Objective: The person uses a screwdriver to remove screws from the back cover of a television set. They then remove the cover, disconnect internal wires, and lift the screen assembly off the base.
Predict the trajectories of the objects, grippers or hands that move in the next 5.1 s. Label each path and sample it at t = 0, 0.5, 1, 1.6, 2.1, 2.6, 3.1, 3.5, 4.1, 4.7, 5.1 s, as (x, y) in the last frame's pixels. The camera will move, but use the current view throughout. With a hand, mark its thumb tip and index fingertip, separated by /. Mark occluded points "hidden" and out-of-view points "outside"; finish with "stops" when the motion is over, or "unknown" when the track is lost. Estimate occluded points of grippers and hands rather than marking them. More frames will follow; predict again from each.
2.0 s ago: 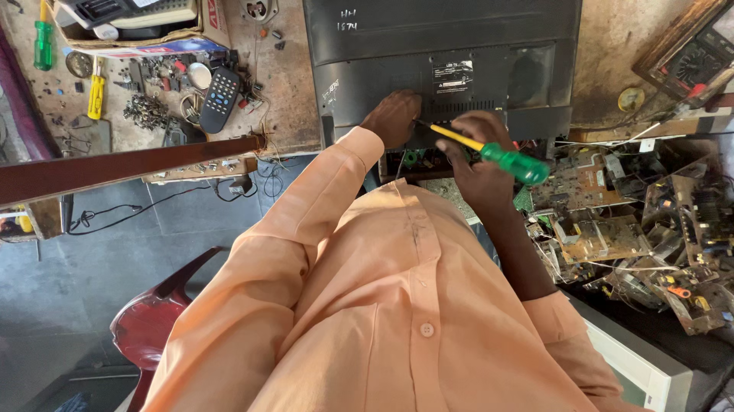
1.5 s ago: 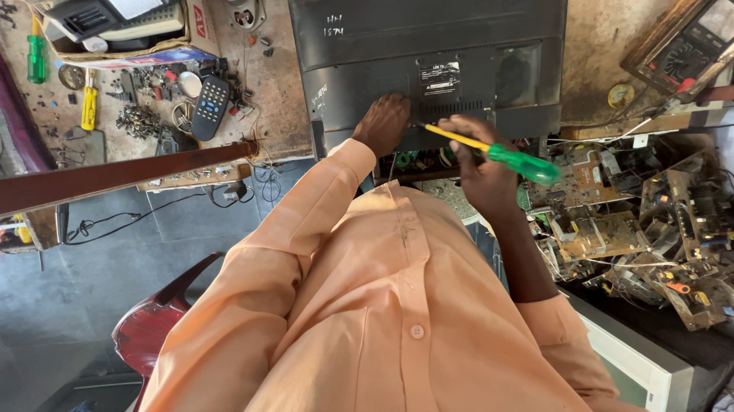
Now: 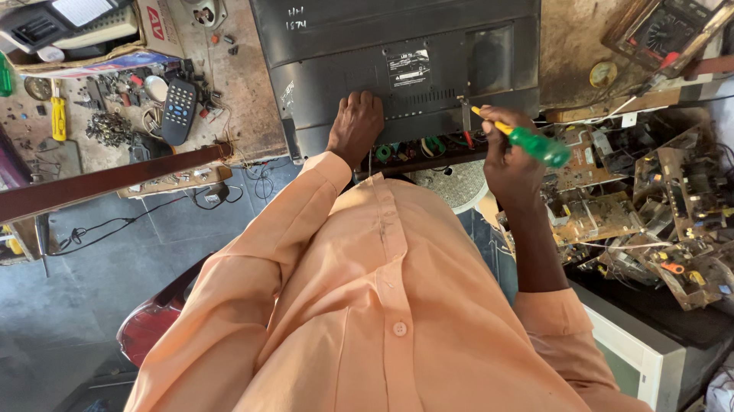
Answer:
screwdriver with green handle and yellow shaft: (518, 136) (555, 101) (573, 91) (582, 74) (593, 93) (583, 89) (555, 94) (550, 77) (560, 60) (587, 79) (562, 8)
left hand: (367, 119)/(369, 111) (416, 97)/(429, 95) (508, 110)/(503, 96) (485, 104)/(494, 71) (458, 106)/(463, 91) (432, 84)/(433, 85) (499, 100)/(497, 91) (489, 98)/(485, 79) (445, 86)/(457, 74) (452, 96)/(462, 73) (452, 87)/(454, 79)
right hand: (486, 121)/(487, 115) (508, 105)/(513, 91) (511, 100)/(530, 73) (533, 83)/(543, 60) (542, 90)/(540, 85) (538, 89)/(540, 91) (523, 99)/(523, 94) (507, 84)/(509, 71) (514, 76)/(517, 54) (525, 74)/(526, 69) (505, 1)/(508, 5)

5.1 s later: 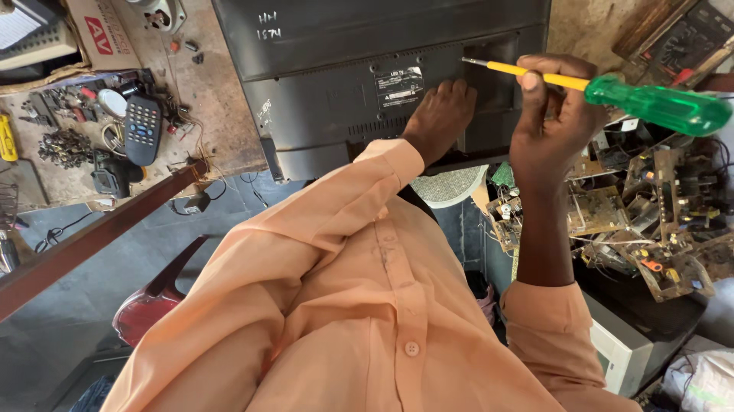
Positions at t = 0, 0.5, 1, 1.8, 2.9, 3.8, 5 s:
screwdriver with green handle and yellow shaft: (601, 90) (593, 87) (593, 87) (585, 79) (602, 84) (592, 120) (605, 98)
left hand: (457, 109)/(461, 101) (459, 114)/(460, 109) (461, 119)/(465, 112) (466, 117)/(463, 111) (452, 60)/(461, 42) (445, 55)/(452, 38) (505, 101)/(505, 91)
right hand: (533, 68)/(536, 69) (531, 62)/(536, 60) (529, 68)/(535, 72) (514, 59)/(531, 37) (535, 66)/(556, 52) (539, 97)/(545, 95) (544, 75)/(550, 68)

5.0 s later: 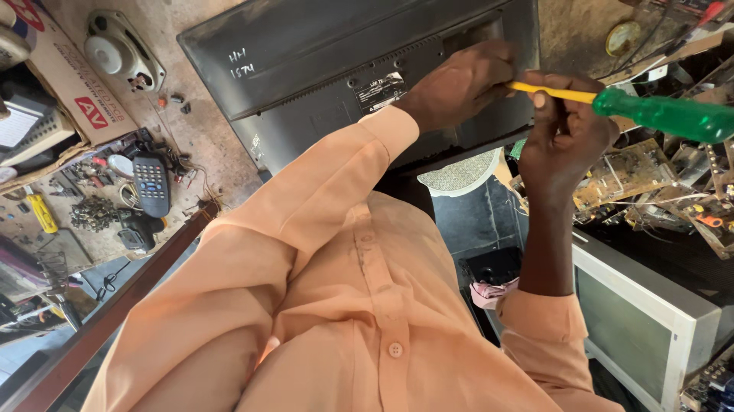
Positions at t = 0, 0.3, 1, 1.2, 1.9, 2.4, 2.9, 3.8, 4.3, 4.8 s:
screwdriver with green handle and yellow shaft: (610, 103) (589, 128) (636, 117) (629, 128) (429, 83) (411, 93) (400, 90) (451, 69) (322, 114) (211, 147)
left hand: (506, 99)/(505, 89) (507, 110)/(508, 60) (482, 82)/(483, 78) (476, 84)/(479, 76) (327, 95)/(342, 99) (373, 92)/(369, 65) (385, 90)/(369, 63) (367, 91)/(343, 49) (265, 85)/(264, 88) (202, 130)/(209, 118)
right hand: (539, 83)/(545, 74) (518, 97)/(535, 88) (578, 97)/(582, 99) (586, 105)/(607, 88) (379, 75)/(384, 63) (359, 77)/(358, 73) (334, 79)/(347, 57) (382, 70)/(390, 49) (268, 126)/(279, 108) (182, 151)/(176, 148)

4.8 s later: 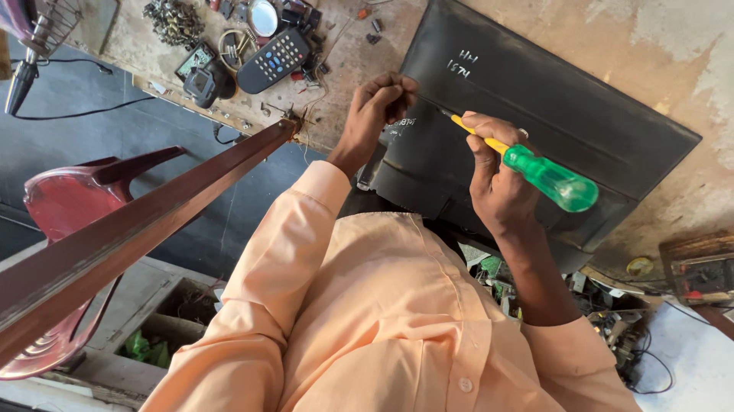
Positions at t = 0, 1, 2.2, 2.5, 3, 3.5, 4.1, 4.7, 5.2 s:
screwdriver with green handle and yellow shaft: (520, 159) (501, 154) (473, 163) (458, 163) (458, 158) (459, 161) (531, 152) (666, 176) outside
left hand: (399, 89)/(414, 87) (449, 130)/(441, 107) (429, 134)/(432, 103) (429, 132)/(431, 100) (429, 108)/(434, 98) (430, 111)/(433, 99) (427, 135)/(440, 98) (448, 101)/(446, 92) (534, 127)/(540, 135)
right hand: (473, 131)/(478, 129) (442, 126)/(456, 112) (440, 133)/(444, 123) (443, 139)/(444, 121) (448, 150)/(444, 119) (447, 145)/(451, 126) (496, 131)/(492, 118) (577, 142)/(585, 138) outside

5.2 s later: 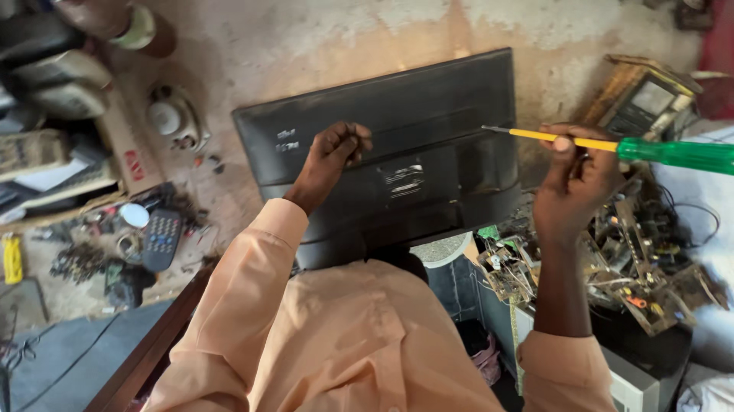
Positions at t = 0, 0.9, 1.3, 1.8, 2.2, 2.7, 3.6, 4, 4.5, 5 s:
screwdriver with green handle and yellow shaft: (624, 149) (611, 145) (709, 168) (643, 176) (623, 204) (605, 198) (590, 195) (598, 205) (608, 214) (563, 219)
left hand: (355, 137)/(365, 138) (533, 148)/(540, 135) (498, 119)/(515, 106) (509, 168)/(543, 155) (513, 179)/(541, 166) (535, 180)/(544, 172) (506, 172)/(513, 172) (501, 173)/(511, 171) (500, 175)/(510, 176) (501, 183)/(506, 178)
right hand: (563, 133)/(562, 137) (572, 138)/(571, 128) (646, 146)/(664, 138) (598, 162)/(607, 160) (587, 178)/(597, 176) (571, 174)/(582, 165) (576, 198)/(599, 168) (583, 195)/(600, 172) (593, 197)/(595, 185) (561, 195)/(581, 186)

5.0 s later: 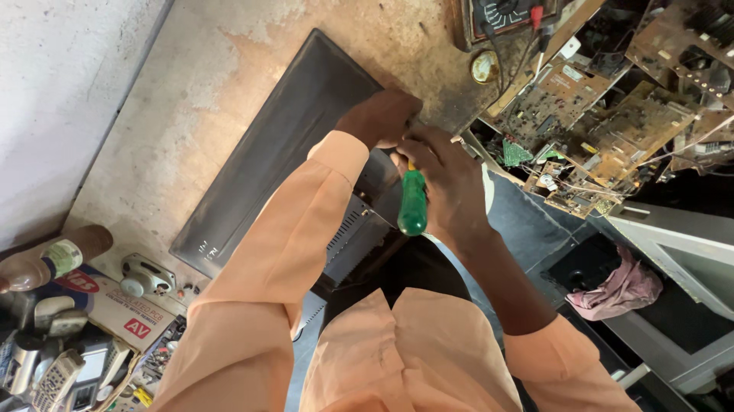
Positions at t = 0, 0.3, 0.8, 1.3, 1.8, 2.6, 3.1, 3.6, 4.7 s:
screwdriver with green handle and yellow shaft: (413, 191) (414, 179) (408, 168) (565, 174) (564, 177) (483, 138) (459, 147) (443, 131) (595, 186)
left hand: (404, 132)/(407, 120) (410, 133)/(406, 119) (413, 136)/(409, 121) (406, 120)/(419, 113) (405, 122)/(416, 113) (414, 110)/(419, 105) (415, 113)/(414, 105) (413, 111)/(413, 101) (411, 109)/(425, 96)
right hand: (399, 164)/(402, 146) (403, 162)/(398, 128) (419, 155)/(400, 136) (494, 156)/(497, 151) (505, 161)/(506, 153) (443, 132)/(441, 126) (422, 131)/(423, 123) (412, 126)/(406, 123) (519, 177)/(518, 174)

